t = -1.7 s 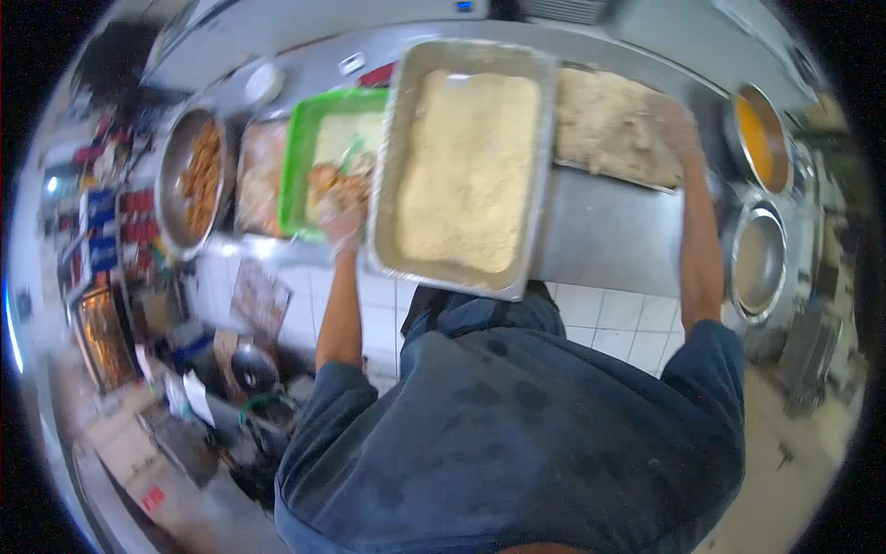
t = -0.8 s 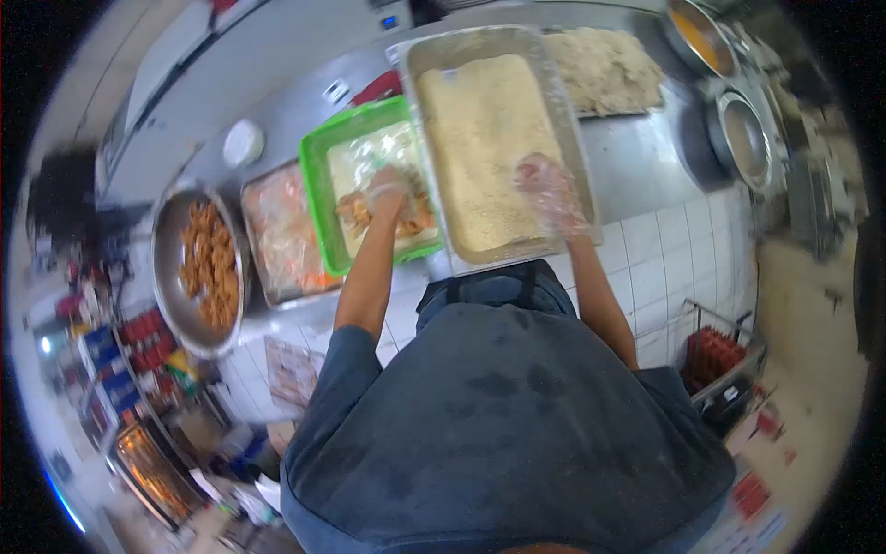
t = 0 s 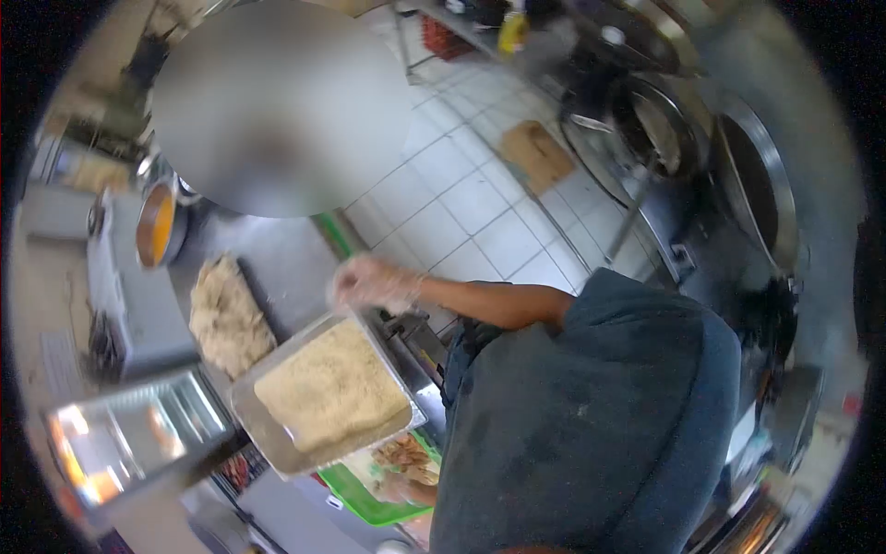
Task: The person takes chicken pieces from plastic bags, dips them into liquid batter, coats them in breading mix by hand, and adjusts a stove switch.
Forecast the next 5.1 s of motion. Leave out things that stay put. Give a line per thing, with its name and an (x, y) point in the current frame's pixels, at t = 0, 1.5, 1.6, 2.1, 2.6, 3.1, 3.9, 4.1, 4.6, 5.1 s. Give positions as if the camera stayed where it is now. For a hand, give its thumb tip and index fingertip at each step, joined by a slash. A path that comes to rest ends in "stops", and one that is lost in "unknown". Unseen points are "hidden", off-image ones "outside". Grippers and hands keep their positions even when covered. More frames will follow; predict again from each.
black stove knob: hidden hidden hidden hidden (728, 392) (719, 390) (695, 391) (678, 349) (595, 292) (568, 121)
left hand: (353, 446)/(350, 455) (326, 87)/(331, 93) (363, 89)/(369, 94) (564, 152)/(564, 154) (652, 276)/(650, 268) (699, 296)/(708, 308) (594, 278)/(605, 275) (536, 202)/(532, 203) (481, 34)/(476, 36) (464, 0)/outside
right hand: (340, 305)/(332, 294) (664, 123)/(659, 120) (709, 214)/(705, 208) (718, 393)/(716, 401) (727, 387)/(731, 392) (720, 383)/(725, 392) (702, 387)/(700, 383) (683, 350)/(681, 343) (590, 283)/(600, 282) (564, 117)/(574, 120)

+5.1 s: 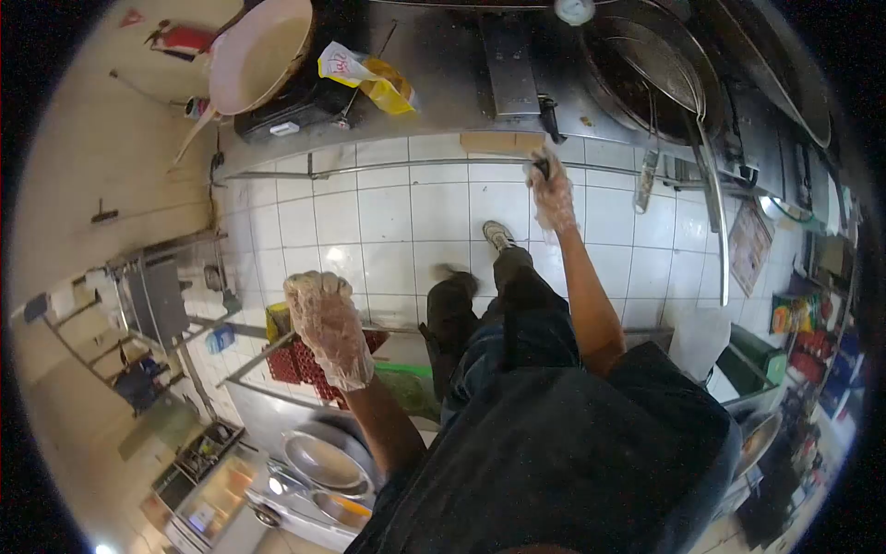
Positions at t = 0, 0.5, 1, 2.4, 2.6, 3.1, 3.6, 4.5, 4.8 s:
black stove knob: (541, 168) (530, 136) (522, 130) (523, 129) (540, 132) (524, 127) stops
left hand: (309, 296)/(305, 291) (273, 249)/(277, 228) (286, 213)/(282, 209) (308, 213)/(306, 213) (309, 208)/(309, 210) (317, 222)/(311, 209) (325, 205)/(327, 205) (318, 200)/(322, 201) (316, 209)/(322, 208)
right hand: (533, 169)/(542, 153) (523, 136)/(527, 136) (517, 132)/(523, 131) (518, 147)/(513, 126) (531, 131)/(527, 135) (526, 127)/(524, 122) (521, 124)/(520, 124) (527, 129)/(521, 125) (515, 131)/(526, 128)

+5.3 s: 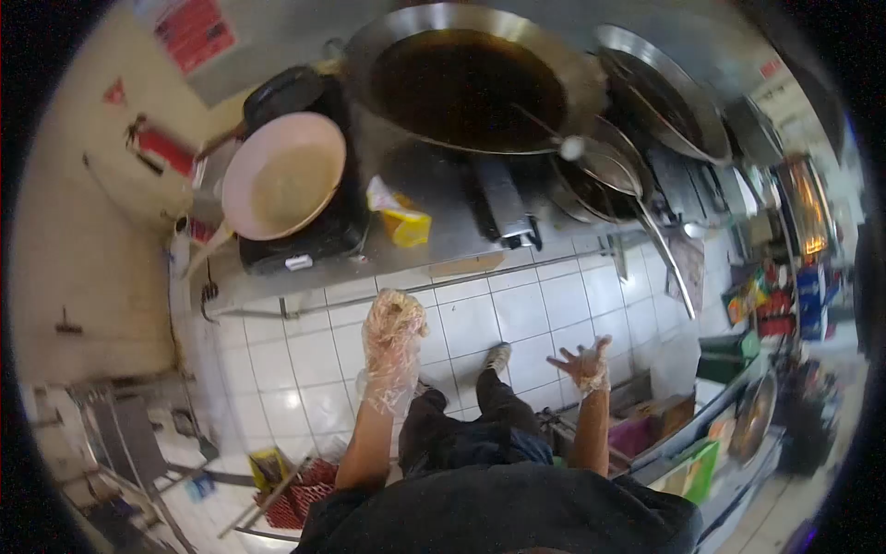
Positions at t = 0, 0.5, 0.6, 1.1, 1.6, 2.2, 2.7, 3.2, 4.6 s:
left hand: (418, 313)/(406, 311) (571, 506)/(561, 494) outside (589, 482)/(573, 482) (748, 309)/(743, 305) (783, 190)/(782, 191) (779, 215)/(780, 215) (781, 304)/(778, 307) outside
right hand: (599, 335)/(591, 339) (656, 427)/(638, 391) (669, 453)/(660, 416) (749, 346)/(742, 351) (811, 289)/(811, 279) unknown

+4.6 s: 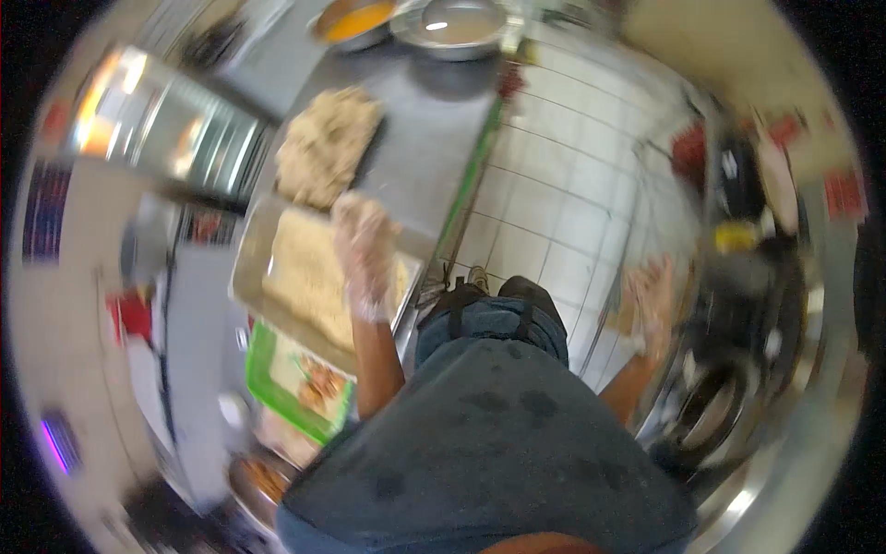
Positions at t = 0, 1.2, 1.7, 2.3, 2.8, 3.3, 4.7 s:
raw battered chicken piece: hidden (299, 416) (305, 398) (304, 395) (296, 396) (291, 396) (293, 382)
left hand: (363, 211)/(362, 202) (296, 413)/(290, 422) (299, 405)/(300, 408) (301, 403)/(300, 406) (290, 400)/(291, 408) (293, 393)/(288, 397) (292, 385)/(289, 387)
right hand: (634, 275)/(660, 253) (333, 370)/(318, 353) (321, 396)/(312, 375) (337, 369)/(325, 345) (353, 362)/(346, 336) (340, 357)/(339, 331) (335, 378)/(328, 354)

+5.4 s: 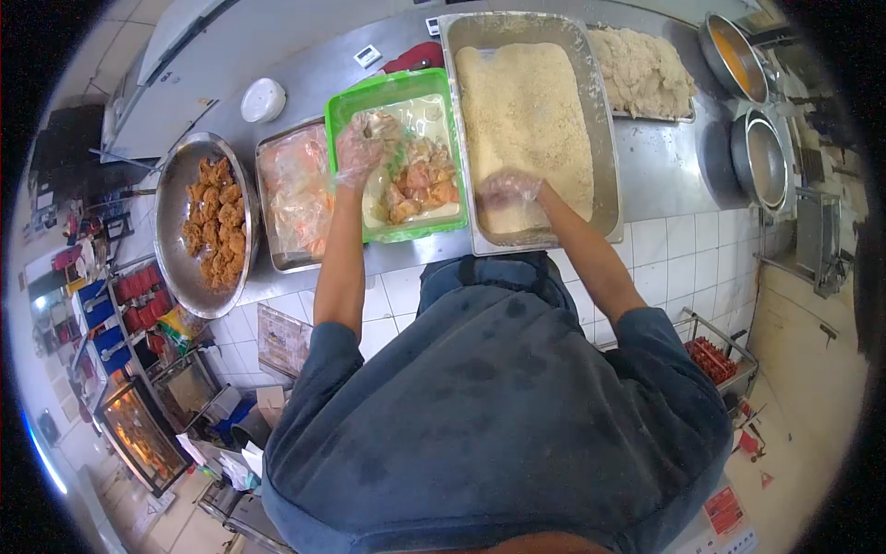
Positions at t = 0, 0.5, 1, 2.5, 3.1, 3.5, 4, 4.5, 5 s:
raw battered chicken piece: (381, 127) (378, 116) (516, 67) (520, 120) hidden hidden hidden hidden hidden
raw battered chicken piece: hidden hidden hidden (397, 190) (399, 188) (398, 187) (369, 144) (395, 135) (395, 135)
raw battered chicken piece: hidden hidden hidden hidden hidden hidden (396, 183) (390, 177) (394, 162)
left hand: (380, 131)/(377, 121) (398, 121)/(384, 113) (542, 79)/(531, 66) (401, 201)/(390, 202) (401, 197)/(390, 193) (392, 193)/(385, 191) (367, 141)/(367, 140) (389, 151)/(380, 149) (396, 152)/(385, 153)
right hand: (492, 193)/(479, 186) (552, 106)/(543, 99) (604, 168)/(594, 153) (524, 142)/(507, 141) (476, 116)/(471, 99) (491, 191)/(481, 181) (515, 148)/(502, 157) (530, 187)/(532, 170) (489, 197)/(506, 186)

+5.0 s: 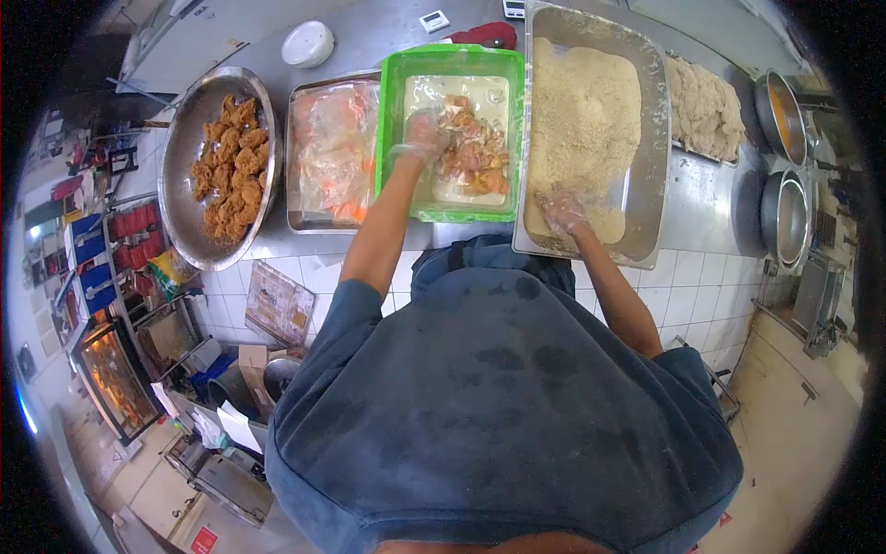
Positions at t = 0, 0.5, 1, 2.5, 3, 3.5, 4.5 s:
raw battered chicken piece: (455, 108) (428, 111) (435, 97) stops
raw battered chicken piece: (447, 137) (438, 130) (440, 135) (431, 130) (418, 111) stops
left hand: (450, 127)/(436, 125) (443, 121)/(428, 125) (431, 147)/(433, 128) (433, 133)/(433, 123) (413, 122)/(418, 103) (408, 121)/(417, 102) (415, 136)/(416, 125)
right hand: (537, 195)/(553, 187) (528, 197)/(548, 183) (529, 197)/(548, 183) (569, 165)/(560, 165) (618, 133)/(614, 132) (576, 103)/(584, 87) (570, 106)/(585, 86)

